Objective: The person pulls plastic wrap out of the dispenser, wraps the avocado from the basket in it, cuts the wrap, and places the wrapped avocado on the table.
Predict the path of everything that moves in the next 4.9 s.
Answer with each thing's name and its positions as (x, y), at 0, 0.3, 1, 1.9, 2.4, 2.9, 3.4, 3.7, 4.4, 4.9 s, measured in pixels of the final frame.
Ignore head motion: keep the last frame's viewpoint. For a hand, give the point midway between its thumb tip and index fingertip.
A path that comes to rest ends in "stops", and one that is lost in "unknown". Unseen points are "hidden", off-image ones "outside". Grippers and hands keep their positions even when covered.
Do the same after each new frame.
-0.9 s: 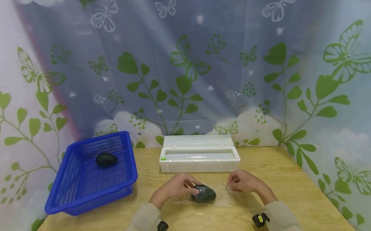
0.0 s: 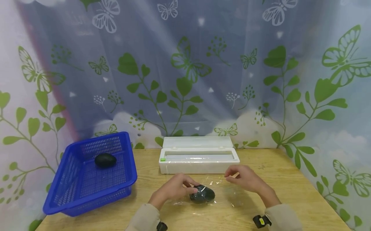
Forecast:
dark green avocado: (202, 194) (202, 193) (201, 192) (199, 187) (199, 186) (200, 184) (199, 184) (199, 181) stops
clear plastic wrap sheet: (209, 189) (204, 191) (200, 189) (199, 184) (199, 183) (200, 181) (199, 181) (199, 179) stops
left hand: (198, 185) (198, 184) (197, 181) (196, 184) (197, 180) (197, 180) (196, 178) (196, 176) (197, 175) (198, 172)
right hand: (223, 176) (212, 185) (203, 187) (202, 182) (201, 180) (201, 177) stops

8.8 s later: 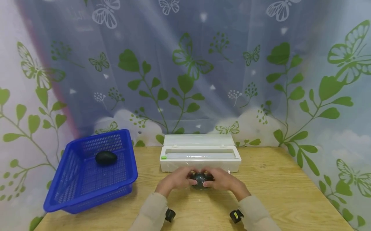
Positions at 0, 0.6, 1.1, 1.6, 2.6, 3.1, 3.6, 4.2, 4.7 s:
dark green avocado: (200, 180) (201, 182) (202, 184) (203, 188) stops
left hand: (198, 175) (199, 176) (199, 176) (200, 178) (200, 179) (200, 178) (187, 161) (169, 156) (170, 156)

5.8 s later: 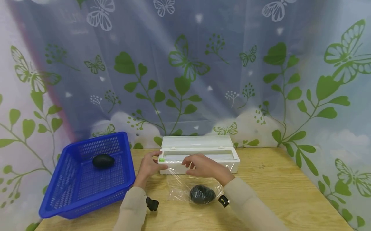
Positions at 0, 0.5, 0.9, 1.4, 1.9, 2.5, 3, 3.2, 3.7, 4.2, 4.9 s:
green sliding cutter tab: (162, 160) (162, 160) (162, 159) (163, 160) (165, 160) (165, 160) (166, 160) (166, 160) (168, 160) stops
right hand: (185, 166) (168, 158) (167, 160) (170, 161) (171, 161) (171, 163) (171, 163) (172, 163) (173, 163) stops

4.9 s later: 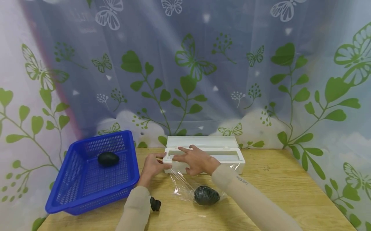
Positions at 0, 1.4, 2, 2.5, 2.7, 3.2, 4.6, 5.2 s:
green sliding cutter tab: (174, 159) (181, 160) (182, 160) (181, 160) (182, 160) (185, 160) (201, 160) (205, 160)
right hand: (179, 161) (187, 161) (187, 161) (187, 160) (188, 163) (188, 161) (202, 163) (204, 162)

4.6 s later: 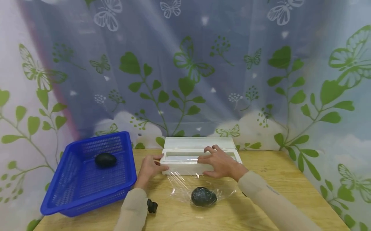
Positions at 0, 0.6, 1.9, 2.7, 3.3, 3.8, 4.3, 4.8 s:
clear plastic wrap sheet: (202, 185) (202, 185) (202, 185) (202, 185) (202, 185) (202, 185) (202, 185) (204, 194)
green sliding cutter tab: (199, 161) (202, 161) (222, 160) (234, 161) (237, 160) stops
left hand: (168, 159) (167, 159) (167, 159) (167, 159) (167, 159) (171, 156) (188, 169) (200, 190)
right hand: (199, 164) (202, 163) (222, 162) (235, 162) (238, 162) (227, 160) (214, 179) (206, 192)

